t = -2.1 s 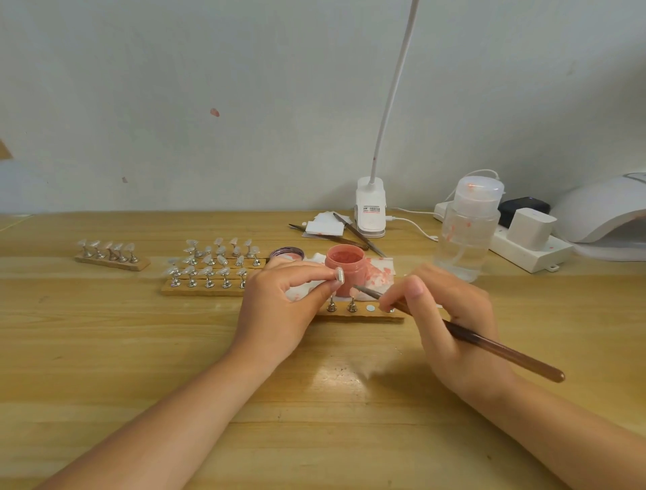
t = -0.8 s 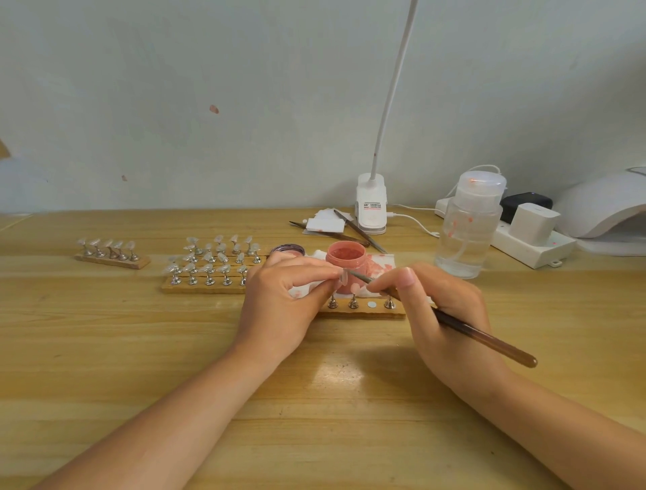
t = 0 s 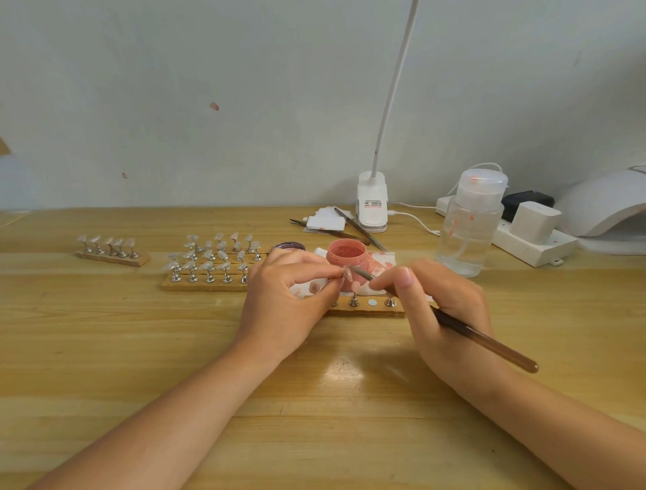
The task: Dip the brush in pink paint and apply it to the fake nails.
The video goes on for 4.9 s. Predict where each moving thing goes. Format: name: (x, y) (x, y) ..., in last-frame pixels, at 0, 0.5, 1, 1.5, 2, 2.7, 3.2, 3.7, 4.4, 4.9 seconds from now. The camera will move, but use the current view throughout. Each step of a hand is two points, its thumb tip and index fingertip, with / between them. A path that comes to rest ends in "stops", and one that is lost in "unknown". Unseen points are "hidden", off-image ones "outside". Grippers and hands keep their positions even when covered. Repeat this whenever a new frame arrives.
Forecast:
brown-handled nail brush: (444, 318) (448, 320) (456, 321) (467, 320) (467, 320) (456, 315) (448, 323) (454, 324) (446, 318) (450, 316)
left hand: (344, 278)/(355, 261) (343, 280)/(352, 263) (343, 279)/(352, 262) (345, 278)/(355, 258) (347, 278)/(355, 255) (338, 279)/(337, 277) (337, 280)/(341, 276) stops
right hand: (405, 263)/(371, 288) (407, 263)/(372, 288) (410, 263)/(375, 294) (417, 261)/(380, 297) (416, 259)/(383, 303) (409, 261)/(379, 283) (404, 265)/(370, 300) (405, 266)/(370, 306) (397, 265)/(372, 289) (402, 263)/(371, 291)

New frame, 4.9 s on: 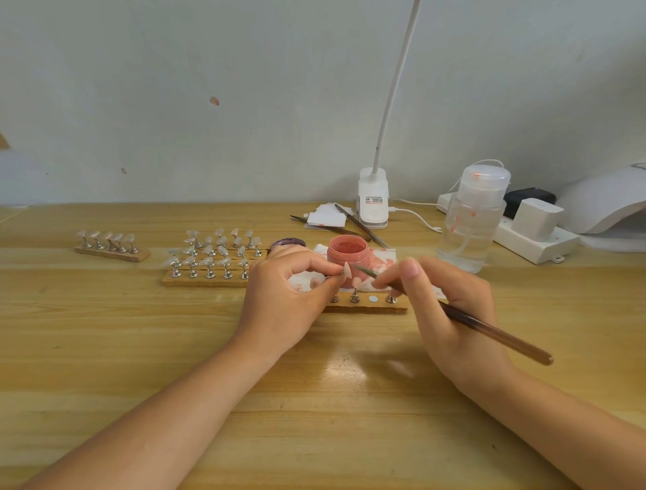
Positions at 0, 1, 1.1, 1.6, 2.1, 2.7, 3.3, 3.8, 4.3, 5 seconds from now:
brown-handled nail brush: (452, 312) (465, 314) (454, 312) (457, 316) (463, 319) (465, 310) (468, 312) (452, 310) (481, 307) (418, 303)
fake nail on metal peg: (345, 271) (346, 273) (347, 273) (347, 272) (347, 272) (349, 266) (345, 266) (348, 268) (347, 267) (359, 281)
left hand: (342, 275)/(346, 274) (342, 276)/(344, 270) (344, 276)/(345, 267) (344, 276)/(346, 269) (340, 277)/(347, 270) (347, 272)/(354, 254) (346, 270)/(357, 254) (346, 270)/(360, 258) (350, 270)/(362, 257) (365, 288)/(374, 245)
right hand: (404, 259)/(373, 287) (416, 258)/(381, 301) (412, 258)/(377, 294) (408, 259)/(376, 294) (409, 261)/(377, 297) (424, 250)/(384, 279) (421, 254)/(381, 289) (403, 253)/(374, 292) (438, 244)/(392, 284) (346, 293)/(369, 261)

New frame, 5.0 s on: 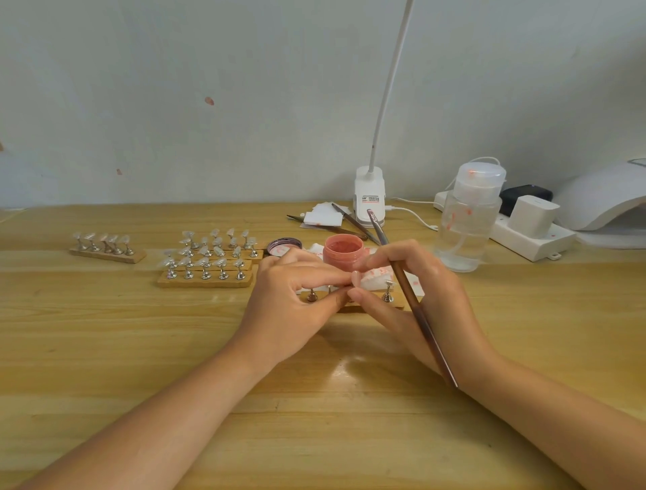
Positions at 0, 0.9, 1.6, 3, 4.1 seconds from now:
brown-handled nail brush: (413, 301) (418, 297) (427, 294) (436, 288) (380, 190)
fake nail on metal peg: (354, 280) (371, 292) stops
fake nail on metal peg: (388, 292) (388, 292) (396, 281) (338, 256) (325, 249)
left hand: (361, 287)/(368, 244) (355, 304)/(330, 266) (350, 300)/(330, 270) (338, 270)/(348, 266) (330, 261)/(337, 254)
right hand: (341, 292)/(363, 260) (360, 287)/(373, 265) (386, 287)/(397, 273) (391, 248)/(382, 247) (335, 189)/(365, 206)

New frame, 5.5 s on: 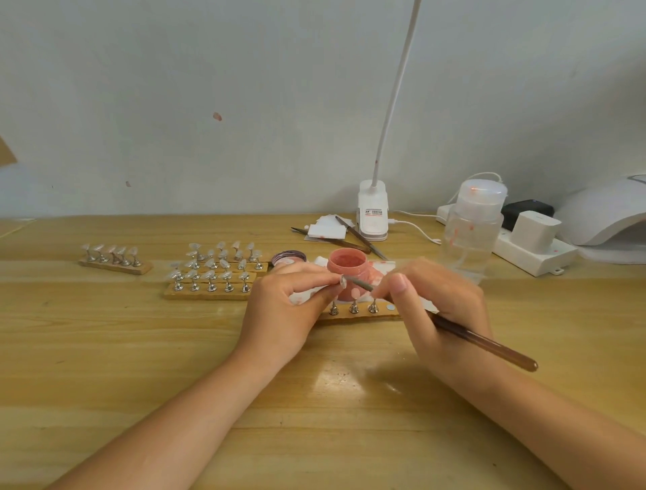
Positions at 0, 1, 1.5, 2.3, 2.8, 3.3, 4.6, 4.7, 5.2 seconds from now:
brown-handled nail brush: (440, 321) (437, 322) (441, 320) (453, 319) (439, 324) (437, 321) (436, 321) (448, 322) (447, 322)
right hand: (395, 267)/(367, 296) (394, 267)/(369, 294) (398, 266)/(370, 295) (417, 260)/(385, 289) (399, 268)/(369, 301) (396, 269)/(371, 301) (384, 271)/(365, 297) (388, 272)/(371, 311) (382, 276)/(369, 310)

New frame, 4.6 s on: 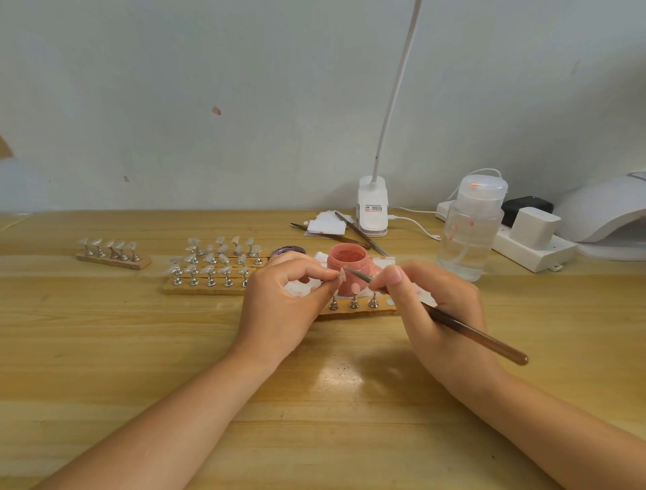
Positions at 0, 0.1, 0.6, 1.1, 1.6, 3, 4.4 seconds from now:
brown-handled nail brush: (437, 315) (450, 316) (448, 316) (442, 312) (455, 316) (460, 316) (423, 309)
fake nail on metal peg: (341, 275) (341, 275) (341, 275) (342, 276) (341, 275) (341, 271) (355, 283)
left hand: (338, 280)/(344, 274) (338, 281)/(344, 273) (340, 281)/(344, 275) (339, 280)/(344, 274) (341, 279)/(345, 271) (339, 271)/(346, 246) (367, 287)/(361, 244)
right hand: (385, 265)/(367, 291) (390, 266)/(373, 306) (384, 270)/(370, 304) (396, 261)/(371, 294) (414, 257)/(379, 292) (411, 258)/(380, 299) (365, 279)/(363, 278)

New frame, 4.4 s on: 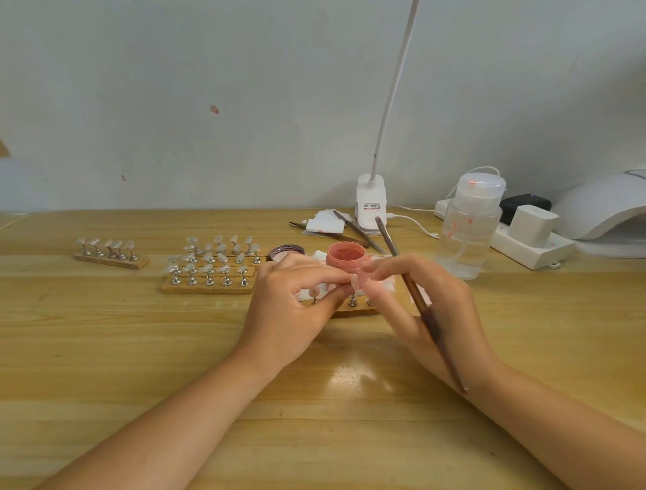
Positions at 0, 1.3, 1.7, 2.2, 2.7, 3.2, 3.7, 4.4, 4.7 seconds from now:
brown-handled nail brush: (422, 306) (443, 289) (439, 293) (493, 292) (444, 324) (447, 336) (432, 333) (471, 287) (464, 318)
fake nail on metal peg: (373, 297) (373, 297) (373, 297) (375, 293) hidden hidden hidden (380, 290) (386, 289)
fake nail on metal peg: (354, 281) (390, 283) (391, 295) (391, 292) hidden hidden hidden (393, 288) (396, 288)
left hand: (365, 285)/(360, 242) (362, 303)/(335, 264) (357, 311)/(329, 269) (352, 306)/(339, 281) (351, 307)/(348, 299) (350, 306)/(349, 297) (353, 304)/(349, 297) stops
right hand: (363, 277)/(362, 276) (388, 283)/(395, 269) (385, 293)/(392, 279) (468, 240)/(402, 245) (375, 277)/(368, 302) (369, 286)/(355, 312) (365, 286)/(354, 305) (403, 240)/(403, 221) (436, 295)/(422, 264)

